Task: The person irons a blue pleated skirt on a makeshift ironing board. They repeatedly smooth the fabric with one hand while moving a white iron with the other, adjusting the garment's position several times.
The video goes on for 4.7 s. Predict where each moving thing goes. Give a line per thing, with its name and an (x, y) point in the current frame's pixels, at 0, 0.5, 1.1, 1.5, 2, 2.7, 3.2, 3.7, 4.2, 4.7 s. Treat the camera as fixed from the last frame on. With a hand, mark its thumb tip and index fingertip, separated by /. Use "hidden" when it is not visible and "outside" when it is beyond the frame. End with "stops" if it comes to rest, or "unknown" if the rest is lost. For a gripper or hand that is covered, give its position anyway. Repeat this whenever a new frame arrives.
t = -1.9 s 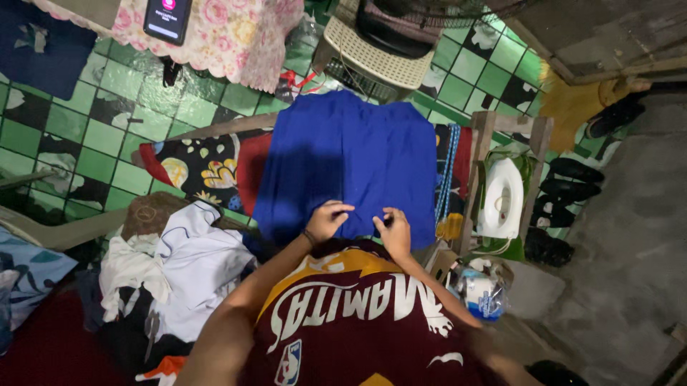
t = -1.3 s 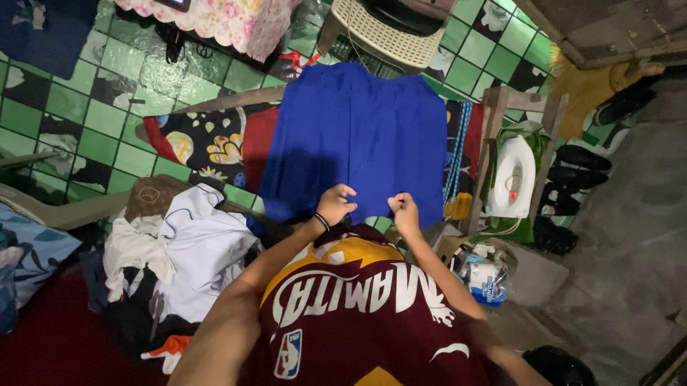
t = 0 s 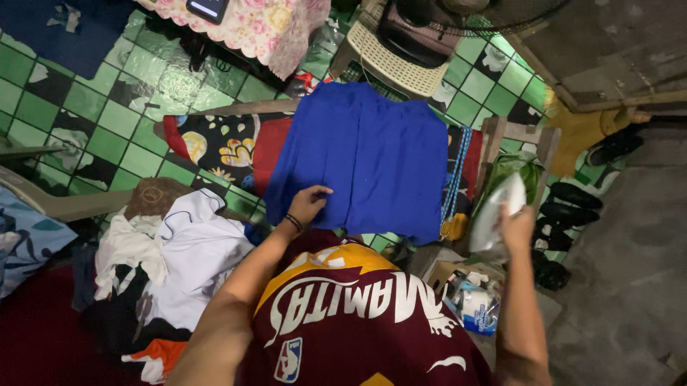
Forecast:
blue pleated skirt: (361, 161) (365, 167) (362, 157) (362, 157) (362, 157) (362, 157) (373, 170) (369, 165) stops
white clothes iron: (499, 212) (375, 203) (355, 181) (346, 124) (335, 169) (352, 159) (342, 131) (320, 172) (306, 180) (371, 199)
left hand: (324, 203)/(329, 192) (322, 212)/(329, 196) (254, 36)/outside (259, 20)/outside (260, 22)/outside (297, 152)/(297, 135) (292, 199)/(296, 191) (283, 197)/(283, 192) (261, 186)/(265, 182) (284, 173)/(286, 163)
right hand: (504, 202)/(520, 207) (374, 204)/(388, 198) (366, 200)/(378, 194) (370, 147)/(382, 154) (354, 197)/(364, 199) (358, 180)/(375, 171) (343, 133)/(361, 132) (317, 177)/(333, 175) (300, 180)/(318, 170) (369, 206)/(381, 198)

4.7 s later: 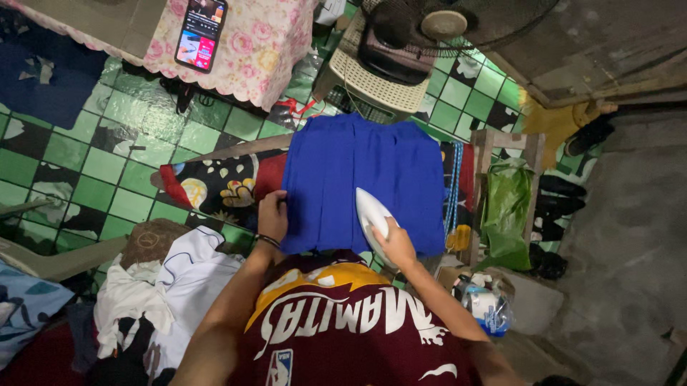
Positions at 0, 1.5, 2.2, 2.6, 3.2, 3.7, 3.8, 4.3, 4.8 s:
blue pleated skirt: (363, 186) (360, 191) (352, 194) (359, 187) (362, 186) (364, 185) (364, 183) (379, 182) (382, 182)
white clothes iron: (377, 225) (394, 214) (415, 193) (415, 247) (416, 220) (422, 178) (424, 186) (479, 255) (508, 216)
left hand: (283, 204)/(284, 193) (347, 200)/(344, 172) (381, 129)/(365, 130) (392, 127)/(384, 115) (372, 122)/(376, 121) (368, 129)/(388, 124) (374, 125)/(390, 123) (379, 126)/(399, 121) (384, 128)/(408, 120)
right hand: (372, 227)/(382, 217) (385, 221)/(398, 210) (406, 199)/(418, 193) (405, 260)/(414, 249) (409, 226)/(420, 218) (415, 174)/(428, 167) (416, 184)/(428, 177) (474, 254)/(483, 257) (506, 203)/(508, 213)

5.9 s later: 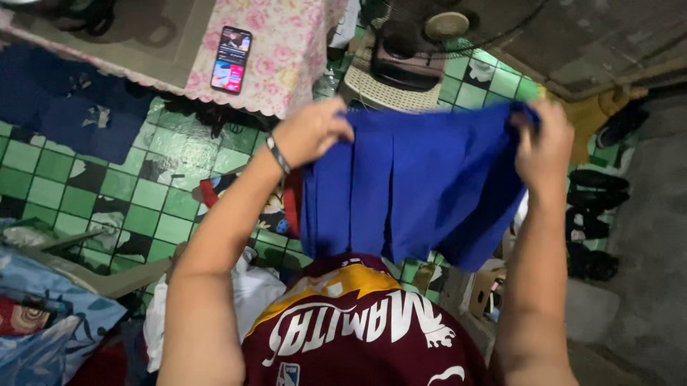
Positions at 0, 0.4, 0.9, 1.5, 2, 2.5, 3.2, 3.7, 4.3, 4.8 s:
blue pleated skirt: (413, 182) (386, 170) (392, 164) (390, 193) (387, 188) (381, 190) (378, 195) (379, 191) (381, 190) (384, 193)
white clothes iron: (521, 214) (521, 214) (521, 214) (521, 214) (521, 214) (521, 214) (521, 209) (401, 197) (391, 231) (354, 167)
left hand: (334, 139)/(344, 139) (358, 92)/(350, 82) (368, 80)/(344, 64) (379, 184)/(380, 172) (392, 207)/(385, 198) (380, 230)/(384, 222) (352, 226)/(352, 217) (353, 224)/(349, 212) (348, 244)/(350, 236) (324, 245)/(318, 238)
right hand: (519, 118)/(523, 109) (467, 79)/(466, 77) (425, 98)/(444, 66) (429, 190)/(436, 190) (420, 223)/(424, 220) (456, 225)/(462, 217) (524, 204)/(532, 205) (398, 194)/(411, 190) (388, 241)/(392, 224) (347, 161)/(362, 153)

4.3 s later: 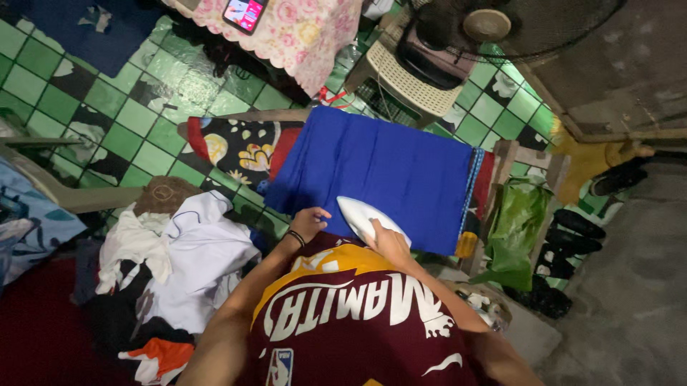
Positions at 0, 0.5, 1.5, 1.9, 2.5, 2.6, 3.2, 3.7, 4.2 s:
white clothes iron: (370, 222) (353, 148) (307, 178) (291, 176) (384, 215) (383, 195) (367, 224) (409, 151) (385, 205)
left hand: (326, 224)/(329, 216) (302, 217)/(297, 208) (243, 212)/(241, 208) (244, 204)/(243, 199) (316, 204)/(320, 196) (321, 210)/(323, 200) (314, 219)/(314, 214) (323, 217)/(326, 196) (314, 199)/(319, 175)
right hand: (365, 232)/(374, 216) (348, 141)/(365, 138) (299, 178)/(314, 182) (285, 173)/(307, 166) (381, 211)/(393, 210) (382, 192)/(393, 190) (354, 233)/(368, 223) (407, 143)/(418, 149) (378, 208)/(392, 206)

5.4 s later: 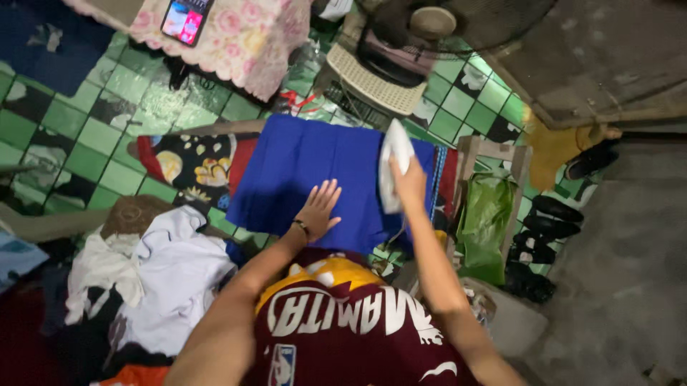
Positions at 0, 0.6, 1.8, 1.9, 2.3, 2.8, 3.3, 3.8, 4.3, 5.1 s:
white clothes iron: (395, 166) (343, 136) (293, 229) (316, 226) (355, 195) (365, 207) (492, 231) (482, 213) stops
left hand: (339, 220)/(339, 188) (279, 217)/(280, 205) (243, 205)/(246, 201) (257, 192)/(260, 188) (299, 204)/(304, 195) (304, 176)/(308, 155) (373, 202)/(373, 171) (369, 202)/(368, 172) (352, 204)/(356, 173) (180, 105)/(181, 102)
right hand: (390, 159)/(405, 159) (341, 126)/(355, 129) (295, 223)/(310, 219) (319, 225)/(332, 224) (353, 190)/(367, 190) (354, 209)/(366, 202) (488, 224)/(494, 230) (486, 199)/(487, 213) (486, 205)/(513, 213) (283, 160)/(304, 135)

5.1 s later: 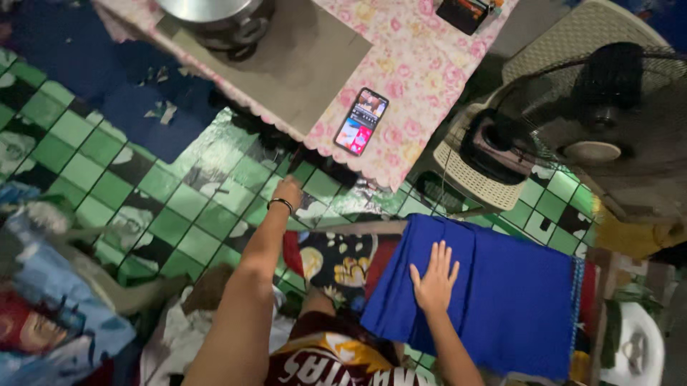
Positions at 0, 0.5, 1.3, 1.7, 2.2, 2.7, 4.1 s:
blue pleated skirt: (478, 295) (478, 295) (478, 295) (478, 295) (478, 295) (478, 295) (458, 302)
black clothes hanger: hidden hidden hidden (281, 156) (234, 203) (446, 279) (529, 319)
left hand: (301, 191)/(300, 188) (301, 179)/(292, 161) (299, 166)/(298, 162) (268, 160)/(270, 154) (180, 235)/(179, 224) (395, 258)/(399, 254) (387, 354)/(383, 315)
right hand: (411, 265)/(437, 243) (405, 268)/(434, 246) (405, 267)/(434, 246) (406, 267)/(434, 245) (412, 265)/(439, 244) (472, 280)/(465, 278) (575, 349)/(568, 339)

